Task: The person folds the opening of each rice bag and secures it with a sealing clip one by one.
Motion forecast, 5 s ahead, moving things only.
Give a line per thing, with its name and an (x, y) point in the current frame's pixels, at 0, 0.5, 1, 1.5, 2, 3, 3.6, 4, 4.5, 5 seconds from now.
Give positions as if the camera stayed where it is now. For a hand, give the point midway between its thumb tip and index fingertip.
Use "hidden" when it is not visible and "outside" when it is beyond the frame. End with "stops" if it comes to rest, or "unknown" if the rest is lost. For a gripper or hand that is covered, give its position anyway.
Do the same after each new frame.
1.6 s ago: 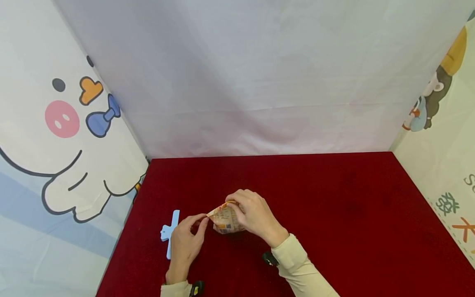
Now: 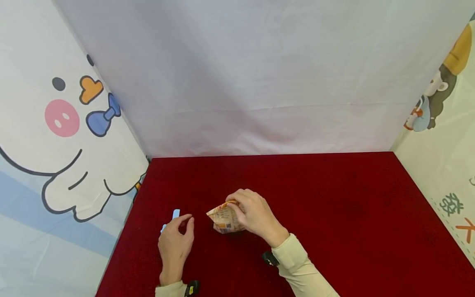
light blue sealing clip: (175, 216) (175, 216) (175, 216) (175, 216) (175, 216) (175, 216) (175, 216) (168, 228) stops
left hand: (191, 213) (189, 214) (184, 214) (182, 216) (181, 216) (175, 217) (169, 218) stops

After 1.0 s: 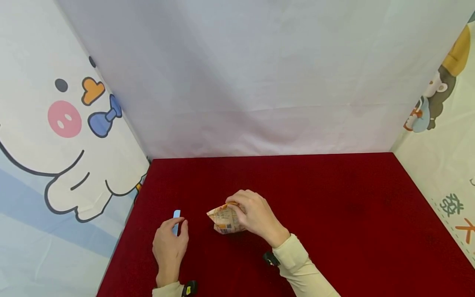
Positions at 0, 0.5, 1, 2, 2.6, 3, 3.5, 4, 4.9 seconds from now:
left hand: (185, 215) (182, 217) (181, 217) (176, 217) (170, 219) stops

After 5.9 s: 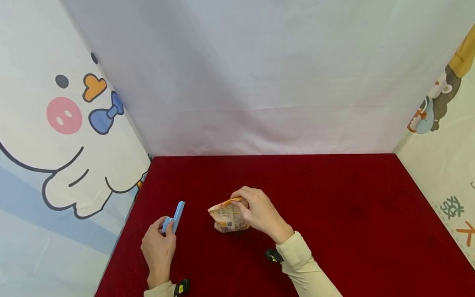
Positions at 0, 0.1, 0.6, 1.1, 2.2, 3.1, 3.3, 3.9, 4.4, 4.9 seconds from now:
light blue sealing clip: (174, 222) (174, 222) (175, 217) (174, 213) (176, 212) (180, 211) (183, 211) (188, 211) (192, 209) (195, 210)
left hand: (170, 215) (171, 215) (171, 213) (170, 211) (171, 211) (175, 210) (177, 210) (182, 209) (186, 209) (189, 210)

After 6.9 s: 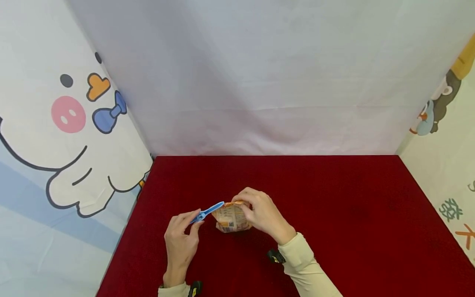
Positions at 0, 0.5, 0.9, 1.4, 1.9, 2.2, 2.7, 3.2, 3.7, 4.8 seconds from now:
light blue sealing clip: (208, 211) (210, 211) (211, 210) (212, 210) (212, 209) (213, 208) (218, 207) stops
left hand: (201, 211) (200, 210) (201, 209) (201, 208) (202, 206) (202, 205) (206, 205) (208, 205) (208, 204) (212, 205)

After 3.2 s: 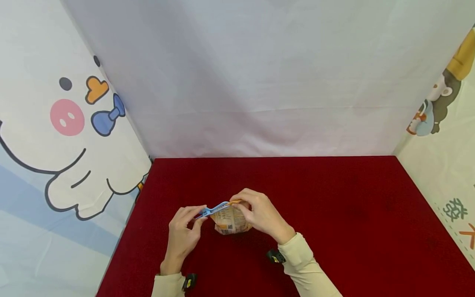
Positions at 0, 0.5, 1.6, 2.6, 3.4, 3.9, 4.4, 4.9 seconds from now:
light blue sealing clip: (215, 210) (214, 209) (217, 210) (220, 206) (221, 206) (223, 204) (227, 203) (229, 201)
left hand: (205, 208) (206, 207) (209, 208) (212, 205) (211, 204) (212, 203) (216, 201) (219, 200)

